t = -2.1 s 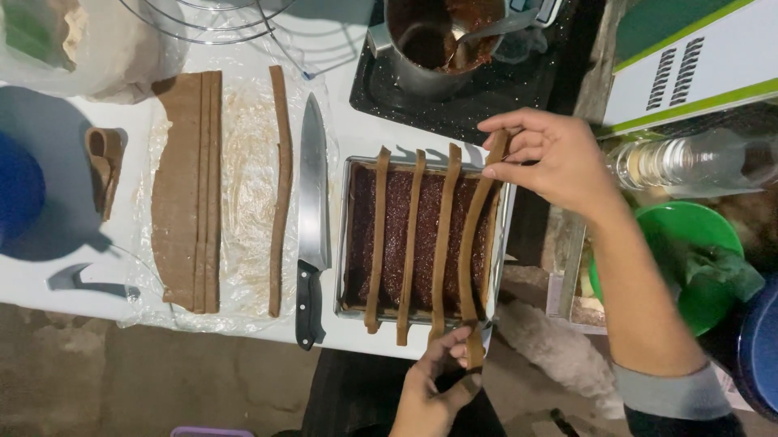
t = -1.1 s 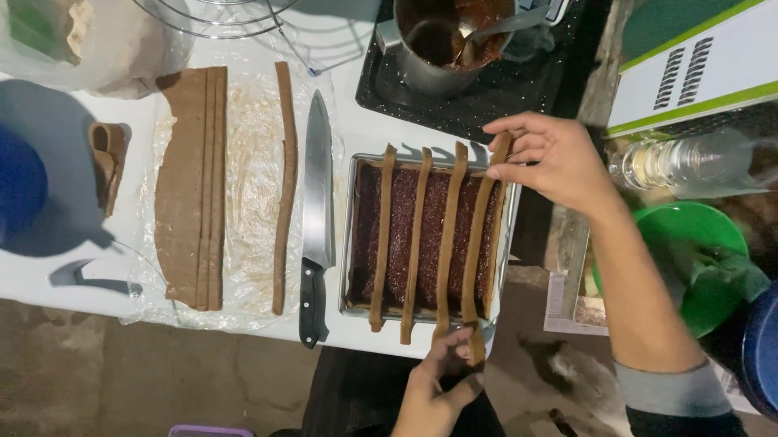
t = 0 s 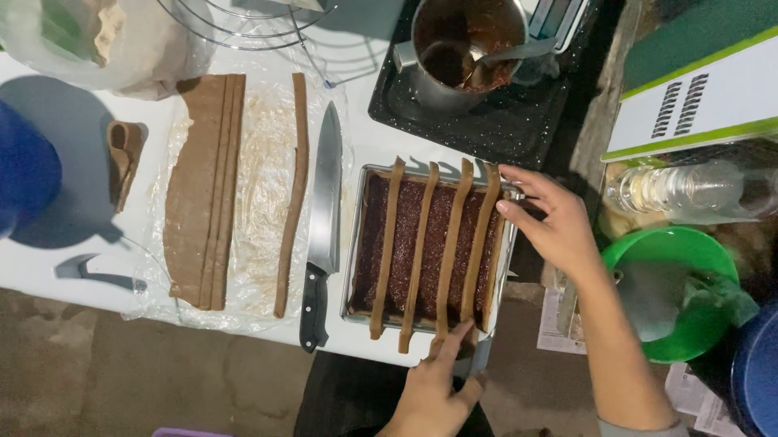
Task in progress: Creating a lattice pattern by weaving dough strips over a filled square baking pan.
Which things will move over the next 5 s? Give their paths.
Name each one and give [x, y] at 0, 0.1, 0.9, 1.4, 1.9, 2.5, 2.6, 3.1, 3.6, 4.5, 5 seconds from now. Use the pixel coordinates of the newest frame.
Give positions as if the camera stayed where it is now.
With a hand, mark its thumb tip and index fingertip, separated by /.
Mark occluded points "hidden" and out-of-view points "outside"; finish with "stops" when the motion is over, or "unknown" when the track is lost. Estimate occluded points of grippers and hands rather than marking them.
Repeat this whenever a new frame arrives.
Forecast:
brown dough strip: [229, 192] [229, 192] [229, 192] [229, 192] [232, 174] [207, 215] [202, 218] [230, 226] [186, 265] [171, 302] [183, 272]
left hand: [477, 383]/[462, 319] [479, 380]/[460, 317] [306, 350]/[303, 305] [177, 282]/[173, 251] [158, 186]/[167, 163] [187, 176]/[197, 163] [169, 187]/[179, 172] [151, 226]/[168, 206] [60, 273]/[78, 238] [7, 334]/[43, 301] [12, 296]/[44, 267]
right hand: [499, 207]/[503, 169] [503, 207]/[508, 167] [323, 197]/[319, 173] [223, 88]/[220, 53] [216, 63]/[220, 47] [166, 153]/[169, 134] [167, 161]/[167, 143] [186, 262]/[199, 223] [171, 300]/[187, 293] [163, 365]/[181, 311] [205, 313]/[223, 301]

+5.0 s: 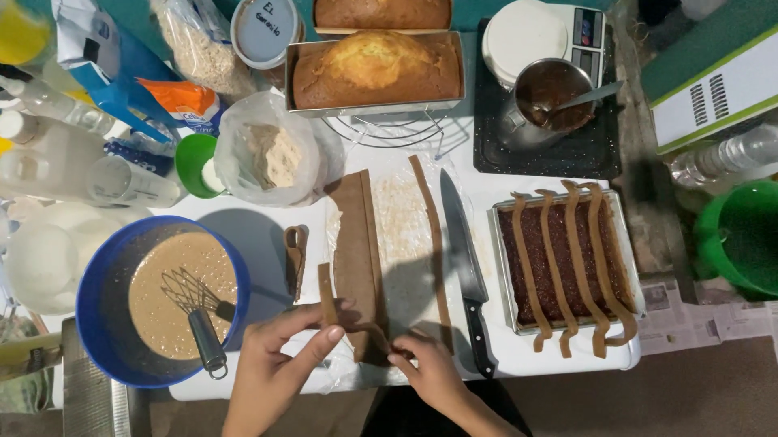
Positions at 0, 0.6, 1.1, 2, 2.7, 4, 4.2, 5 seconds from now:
brown dough strip: [362, 327] [395, 289] [527, 265] [579, 235] [578, 233] [567, 237] [569, 235] [556, 239]
left hand: [340, 334]/[343, 314] [333, 280]/[338, 269] [434, 266]/[439, 260] [509, 246]/[498, 242] [510, 243]/[501, 241] stops
right hand: [391, 356]/[398, 344] [478, 345]/[469, 334] [633, 292]/[627, 282] [672, 236]/[667, 235] [669, 228]/[667, 230] [649, 232]/[644, 234] [642, 232]/[638, 224] [635, 214]/[621, 219]

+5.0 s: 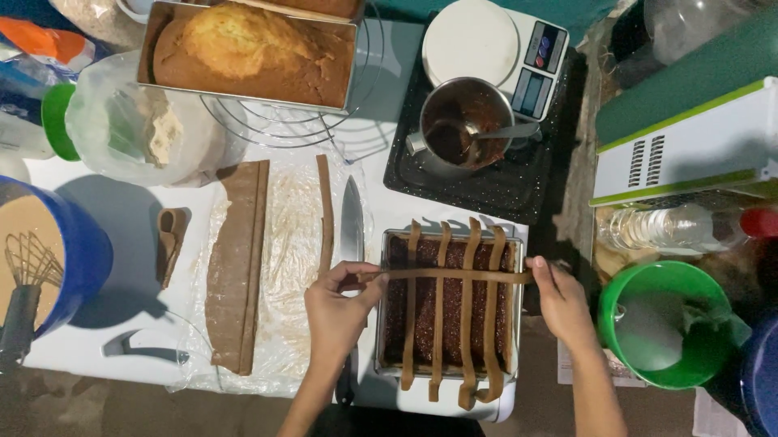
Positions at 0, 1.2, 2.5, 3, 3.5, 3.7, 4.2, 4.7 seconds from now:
brown dough strip: [450, 273] [449, 276] [458, 249] [450, 248] [492, 277] [493, 276] [503, 277] [502, 276]
brown dough strip: [411, 306] [411, 306] [408, 299] [406, 351] hidden hidden hidden [408, 380]
left hand: [383, 279]/[379, 270] [404, 276]/[395, 267] [417, 214]/[411, 220] [429, 307]/[422, 293] [442, 340]/[435, 326] [439, 335]/[430, 325] [437, 325]/[429, 312] [437, 318]/[428, 304]
right hand: [538, 261]/[531, 261] [395, 367]/[396, 363] [445, 267]/[443, 250] [433, 262]/[433, 247] [390, 279]/[390, 262] [384, 279]/[383, 263] [378, 284]/[378, 273] [376, 277]/[374, 269]

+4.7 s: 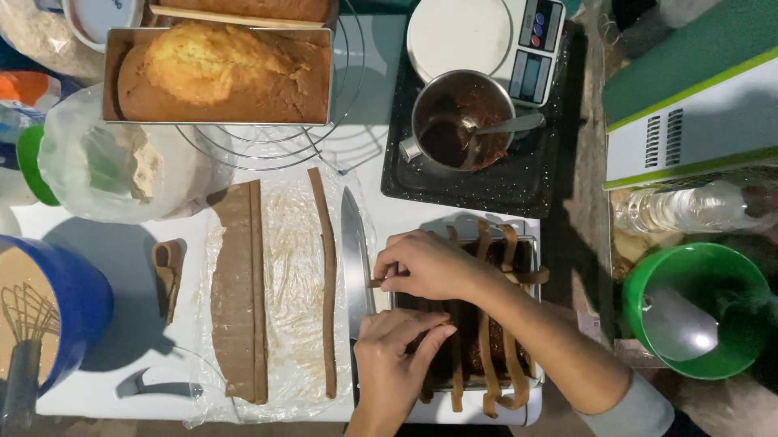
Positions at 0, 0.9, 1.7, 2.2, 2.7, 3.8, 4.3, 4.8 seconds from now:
brown dough strip: [517, 277] [473, 273] [473, 273] [473, 273] [474, 271] [580, 281] [504, 273] [494, 271]
brown dough strip: [427, 392] [437, 318] [451, 313] stops
brown dough strip: [484, 325] [484, 325] [484, 325] [484, 325] [484, 325] [484, 325] [490, 311] [490, 311]
left hand: [450, 330]/[440, 317] [431, 238]/[422, 227] [423, 216]/[423, 204] [414, 241]/[409, 224] [447, 259]/[443, 238] [566, 293]/[565, 281] [497, 280]/[498, 271] [483, 280]/[485, 268]
right hand: [384, 289]/[381, 280] [454, 245]/[448, 229] [489, 226]/[487, 216] [547, 249]/[544, 239] [556, 279]/[541, 261] [583, 296]/[581, 267] [512, 217]/[506, 202] [477, 212]/[484, 209]

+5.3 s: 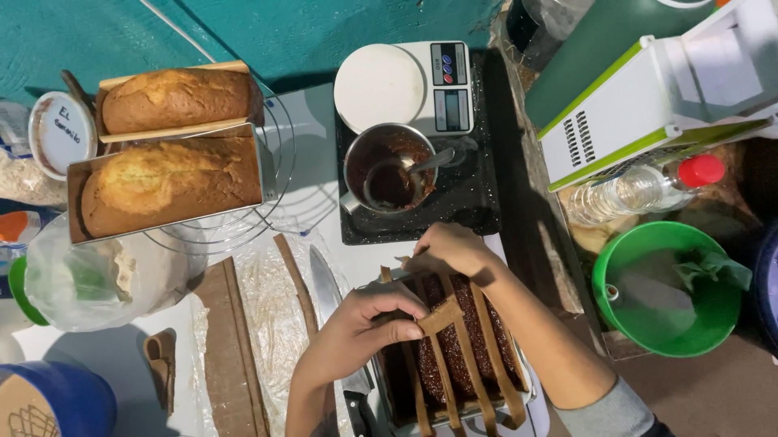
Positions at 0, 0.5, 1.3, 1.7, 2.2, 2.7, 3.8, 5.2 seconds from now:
brown dough strip: [433, 320] [419, 325] [490, 312] [515, 297] [494, 293] [474, 295] hidden [427, 306]
brown dough strip: [438, 354] [439, 360] [437, 384] [439, 387] [438, 388] [435, 377] [432, 360] [429, 345]
brown dough strip: [464, 346] [465, 354] [461, 353] [458, 344] [455, 342] [469, 388] [462, 355] [457, 340]
left hand: [420, 331]/[424, 320] [407, 334]/[412, 322] [480, 316]/[488, 305] [507, 305]/[510, 291] [512, 297]/[514, 283] [508, 293]/[502, 275] [413, 312]/[418, 296] [413, 289]/[405, 270]
right hand: [403, 270]/[419, 266] [439, 301]/[440, 295] [434, 384]/[436, 364] [433, 379]/[435, 359] [431, 376]/[434, 356] [426, 356]/[430, 336] [418, 309]/[420, 296] [421, 267]/[418, 248]

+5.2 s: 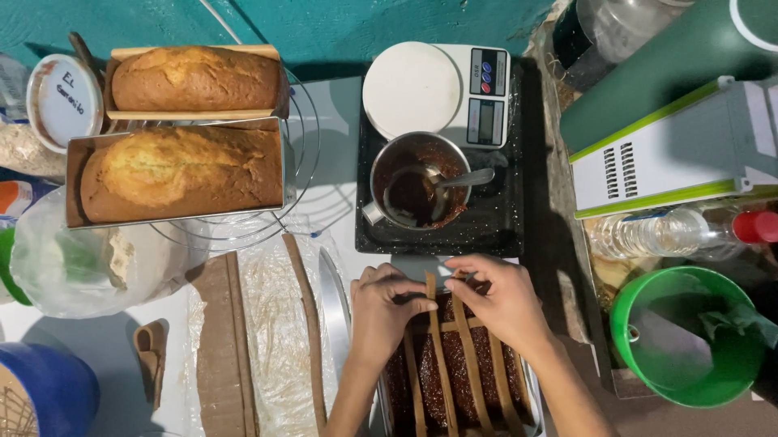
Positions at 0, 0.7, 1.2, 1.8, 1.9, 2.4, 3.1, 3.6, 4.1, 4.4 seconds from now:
brown dough strip: [496, 352] [496, 352] [496, 352] [496, 352] [496, 352] [496, 352] [496, 352] [506, 357] [507, 362] [508, 375]
brown dough strip: [447, 327] [447, 327] [447, 327] [447, 327] [447, 327] [484, 315] [508, 314] [493, 322] [495, 321] [505, 316]
left hand: [437, 308]/[430, 287] [434, 306]/[426, 284] [431, 310]/[418, 285] [398, 298]/[383, 270] [406, 300]/[393, 271] [504, 308]/[503, 290] [536, 338]/[543, 324] [501, 333]/[504, 314] [501, 329]/[506, 312] [506, 322]/[510, 307]
right hand: [448, 285]/[446, 265] [451, 287]/[449, 262] [447, 278]/[448, 253] [522, 279]/[521, 261] [530, 295]/[526, 279] [548, 312]/[537, 291] [552, 324]/[556, 305] [489, 278]/[494, 267] [519, 318]/[516, 303] [527, 374]/[526, 366]

